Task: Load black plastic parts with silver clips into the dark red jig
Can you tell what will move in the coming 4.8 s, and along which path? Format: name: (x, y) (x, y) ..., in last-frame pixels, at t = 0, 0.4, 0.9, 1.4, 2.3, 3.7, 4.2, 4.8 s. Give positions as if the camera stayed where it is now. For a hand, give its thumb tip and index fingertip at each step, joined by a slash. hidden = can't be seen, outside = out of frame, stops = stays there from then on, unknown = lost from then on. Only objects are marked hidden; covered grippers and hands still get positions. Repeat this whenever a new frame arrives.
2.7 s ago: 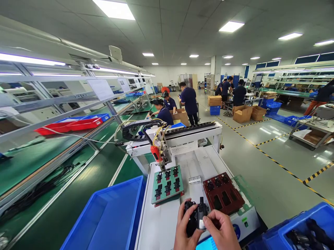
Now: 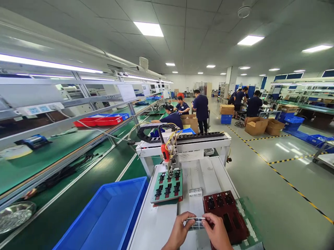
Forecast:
sheet of silver labels: (196, 223) (197, 225) (198, 225) (197, 226) (198, 226) (197, 237) stops
black plastic housing: (211, 203) (211, 203) (211, 203) (211, 203) (211, 203) hidden (199, 228) (198, 229)
left hand: (196, 218)/(197, 222) (197, 215)/(198, 218) (197, 215)/(198, 219) (198, 216)/(197, 217) (195, 214)/(193, 222) (194, 223)/(193, 213) (192, 245)/(204, 227) (204, 245)/(198, 219)
right hand: (203, 219)/(201, 220) (207, 223)/(201, 220) (209, 219)/(206, 218) (206, 219)/(208, 203) (205, 215)/(207, 203) unknown

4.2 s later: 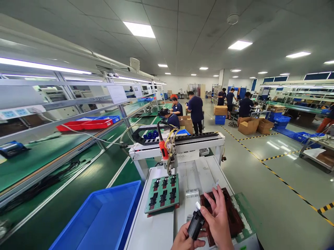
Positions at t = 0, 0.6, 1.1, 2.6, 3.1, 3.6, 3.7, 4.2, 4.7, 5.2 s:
black plastic housing: (196, 224) (196, 224) (196, 223) (185, 237) (187, 241) (184, 234) stops
black plastic housing: hidden hidden hidden (208, 207) (197, 231) (197, 225) stops
left hand: (190, 240)/(201, 223) (201, 238)/(195, 215) (203, 241)/(197, 215) (194, 230)/(190, 234) (195, 246)/(202, 222) (200, 238)/(195, 217) stops
right hand: (206, 205)/(217, 188) (211, 220)/(221, 195) (205, 226)/(215, 196) (215, 195)/(223, 181) (208, 209)/(215, 190) (202, 227)/(209, 204) (201, 227)/(210, 203) (201, 226)/(211, 202) stops

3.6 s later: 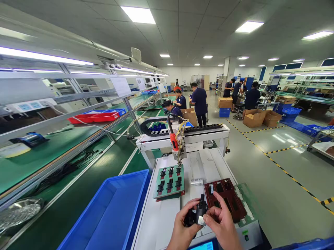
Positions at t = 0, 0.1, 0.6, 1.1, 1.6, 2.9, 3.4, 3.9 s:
black plastic housing: (201, 210) (201, 211) (201, 210) (200, 211) (201, 211) (201, 216) (194, 217) (201, 219)
black plastic housing: (228, 185) (228, 185) (228, 185) (228, 185) (228, 185) (228, 185) (228, 185) (216, 193)
left hand: (204, 222)/(199, 203) (204, 222)/(200, 204) (204, 221)/(200, 204) (204, 222)/(199, 203) (204, 223)/(199, 204) (205, 231)/(199, 206) (191, 225)/(192, 205) (198, 219)/(201, 217)
right hand: (206, 212)/(213, 193) (206, 213)/(214, 192) (205, 211)/(215, 191) (204, 212)/(213, 191) (203, 212)/(214, 191) (207, 218)/(222, 197) (226, 185)/(232, 178) (223, 181)/(231, 176)

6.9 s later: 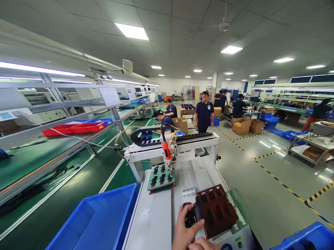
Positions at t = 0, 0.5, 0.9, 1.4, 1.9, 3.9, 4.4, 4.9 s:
bunch of black plastic parts: hidden hidden hidden hidden hidden hidden outside (198, 212)
left hand: (201, 218)/(195, 206) (197, 224)/(194, 212) (195, 224)/(191, 210) (197, 228)/(191, 208) (197, 227)/(191, 208) outside outside unknown

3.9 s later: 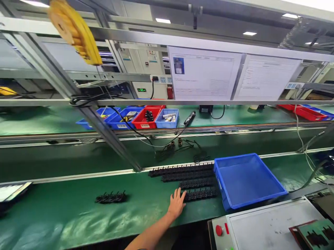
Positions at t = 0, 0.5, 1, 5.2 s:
bunch of black plastic parts: (181, 198) (185, 214) outside hidden
left hand: (183, 207)/(187, 193) (185, 214)/(187, 205) unknown

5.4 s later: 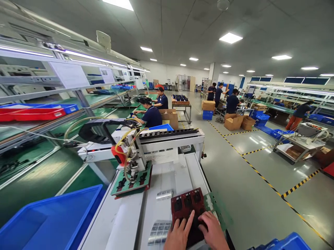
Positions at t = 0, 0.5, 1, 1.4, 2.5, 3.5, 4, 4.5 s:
bunch of black plastic parts: (195, 228) (188, 229) (197, 218) (193, 219) (191, 221) (187, 242) (189, 228) (188, 227)
left hand: (179, 240)/(193, 211) (177, 246)/(189, 212) (177, 242)/(185, 212) (180, 236)/(183, 225) (176, 239)/(180, 225) outside (179, 221)/(195, 248) (181, 220)/(193, 236)
right hand: (203, 226)/(199, 223) (191, 243)/(185, 227) (208, 217)/(208, 208) (208, 223)/(202, 215) (192, 221)/(194, 207) (194, 243)/(193, 223) (196, 217)/(193, 228) unknown

